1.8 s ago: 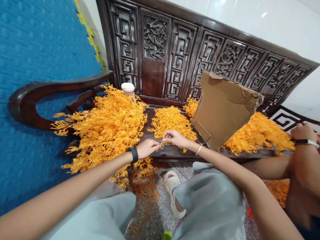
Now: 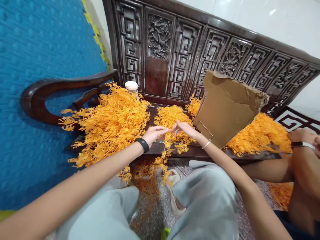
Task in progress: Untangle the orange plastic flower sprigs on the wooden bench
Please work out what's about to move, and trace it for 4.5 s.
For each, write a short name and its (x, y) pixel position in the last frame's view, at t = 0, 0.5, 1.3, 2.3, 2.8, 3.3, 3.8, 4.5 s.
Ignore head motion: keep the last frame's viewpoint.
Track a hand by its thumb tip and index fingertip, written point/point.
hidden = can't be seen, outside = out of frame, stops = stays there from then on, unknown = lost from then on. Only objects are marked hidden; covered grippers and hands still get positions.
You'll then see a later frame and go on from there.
orange plastic flower sprig: (165, 152) (157, 145) (150, 146) (153, 154) (155, 155) (150, 166) (156, 145) (160, 146)
left hand: (170, 130)/(169, 131) (169, 121)/(167, 122) (172, 127)/(169, 128) (172, 124)/(166, 133) (173, 124)/(169, 131) (173, 146)/(169, 151) (163, 122)/(163, 124) (167, 125)/(166, 127)
right hand: (176, 121)/(172, 131) (166, 127)/(168, 125) (171, 122)/(174, 123) (175, 117)/(177, 120) (182, 104)/(182, 105) (183, 115)/(185, 114) (169, 130)/(171, 133) (174, 132)/(174, 133)

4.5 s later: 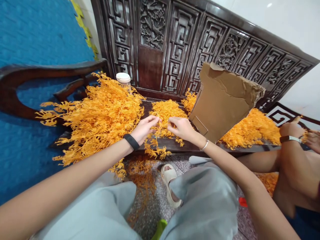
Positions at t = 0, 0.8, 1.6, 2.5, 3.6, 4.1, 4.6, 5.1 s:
orange plastic flower sprig: (154, 141) (156, 141) (151, 145) (158, 134) (151, 146) (150, 149) (149, 151) (150, 147)
left hand: (162, 119)/(161, 122) (162, 112)/(159, 118) (167, 110)/(161, 120) (158, 110)/(163, 117) (164, 116)/(164, 123) (169, 113)/(163, 121) (166, 118)/(157, 128) (161, 112)/(152, 123)
right hand: (169, 126)/(169, 128) (164, 116)/(165, 117) (180, 118)/(181, 117) (161, 122)/(159, 121) (168, 118)/(169, 120) (168, 114)/(169, 117) (183, 111)/(183, 112) (170, 122)/(172, 128)

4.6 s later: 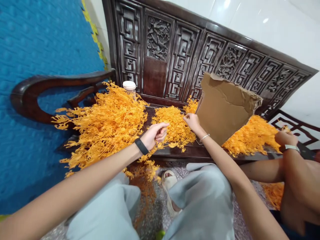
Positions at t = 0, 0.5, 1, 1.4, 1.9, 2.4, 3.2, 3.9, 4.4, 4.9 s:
orange plastic flower sprig: (151, 155) (153, 151) (154, 146) (151, 151) (151, 145) (163, 138) (162, 137) (144, 161) (140, 164) (154, 156)
left hand: (169, 124)/(160, 133) (164, 118)/(156, 128) (158, 113)/(160, 113) (170, 133)/(167, 119) (167, 126)/(166, 125) (171, 121)/(170, 127) (165, 118)/(163, 124) (165, 144)/(156, 153) (162, 148)/(154, 155) (166, 136)/(164, 141)
right hand: (185, 117)/(185, 118) (172, 127)/(174, 133) (164, 135)/(167, 134) (167, 128)/(168, 128) (170, 125)/(172, 126) (173, 122)/(175, 124) (168, 116)/(169, 118) (186, 125)/(185, 125) (174, 128)/(176, 131) (159, 136)/(160, 137)

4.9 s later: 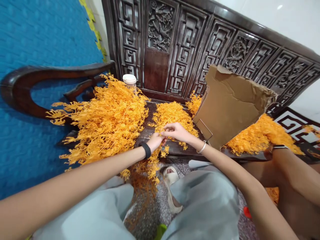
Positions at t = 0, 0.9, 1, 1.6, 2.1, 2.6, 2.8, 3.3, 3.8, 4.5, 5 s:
orange plastic flower sprig: (155, 155) (152, 151) (153, 151) (156, 153) (167, 139) (171, 134) (172, 133) (176, 144) (161, 135) (157, 133) (156, 136)
left hand: (168, 133)/(166, 139) (164, 133)/(161, 140) (165, 133)/(162, 141) (170, 132)/(164, 143) (169, 119)/(167, 127) (170, 116)/(168, 122) (169, 115)/(167, 121) (181, 130)/(177, 143) (167, 120)/(167, 129) (157, 112)/(160, 119) (159, 114)/(160, 123)
right hand: (160, 134)/(162, 134) (172, 126)/(173, 128) (173, 125)/(174, 126) (174, 120)/(175, 122) (175, 108)/(174, 109) (174, 104)/(174, 105) (173, 104)/(173, 105) (191, 106)/(190, 107) (188, 118)/(188, 117) (168, 127)/(170, 129) (165, 127)/(166, 129)

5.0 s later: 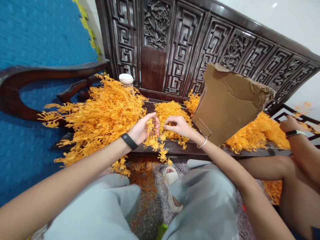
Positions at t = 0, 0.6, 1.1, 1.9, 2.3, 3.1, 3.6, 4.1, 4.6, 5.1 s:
orange plastic flower sprig: (154, 137) (160, 130) (156, 132) (159, 130) (162, 126) (153, 147) (151, 147) (151, 147) (149, 143) (152, 142)
left hand: (157, 114)/(159, 122) (159, 112)/(161, 116) (160, 113)/(160, 118) (159, 114)/(159, 118) (161, 113)/(160, 117) (161, 129)/(164, 137) (155, 124)/(161, 132) (161, 124)/(163, 134) (161, 125)/(161, 134) (164, 123)/(162, 129)
right hand: (164, 127)/(165, 129) (167, 118)/(168, 122) (166, 121)/(167, 123) (164, 117)/(165, 121) (165, 115)/(166, 119) (190, 125)/(191, 124) (161, 124)/(165, 128) (163, 127)/(162, 128) (166, 129)/(165, 131) (164, 122)/(165, 123)

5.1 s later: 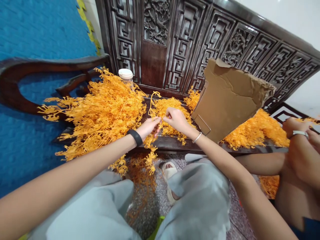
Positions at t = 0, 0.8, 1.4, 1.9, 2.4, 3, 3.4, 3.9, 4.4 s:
orange plastic flower sprig: (151, 137) (149, 142) (153, 135) (154, 134) (158, 131) (152, 143) (148, 149) (153, 134) (152, 129)
left hand: (163, 118)/(161, 124) (157, 117)/(157, 124) (163, 120)/(166, 124) (163, 122)/(164, 126) (167, 122)/(161, 121) (162, 121)/(155, 123) (150, 113)/(161, 126) (149, 107)/(159, 105) (160, 121)/(162, 116)
right hand: (163, 118)/(165, 119) (189, 120)/(190, 116) (165, 129)/(167, 129) (171, 128)/(172, 128) (170, 121)/(170, 121) (193, 118)/(192, 118) (187, 116)/(186, 115) (158, 131)/(170, 134) (165, 123)/(165, 125)

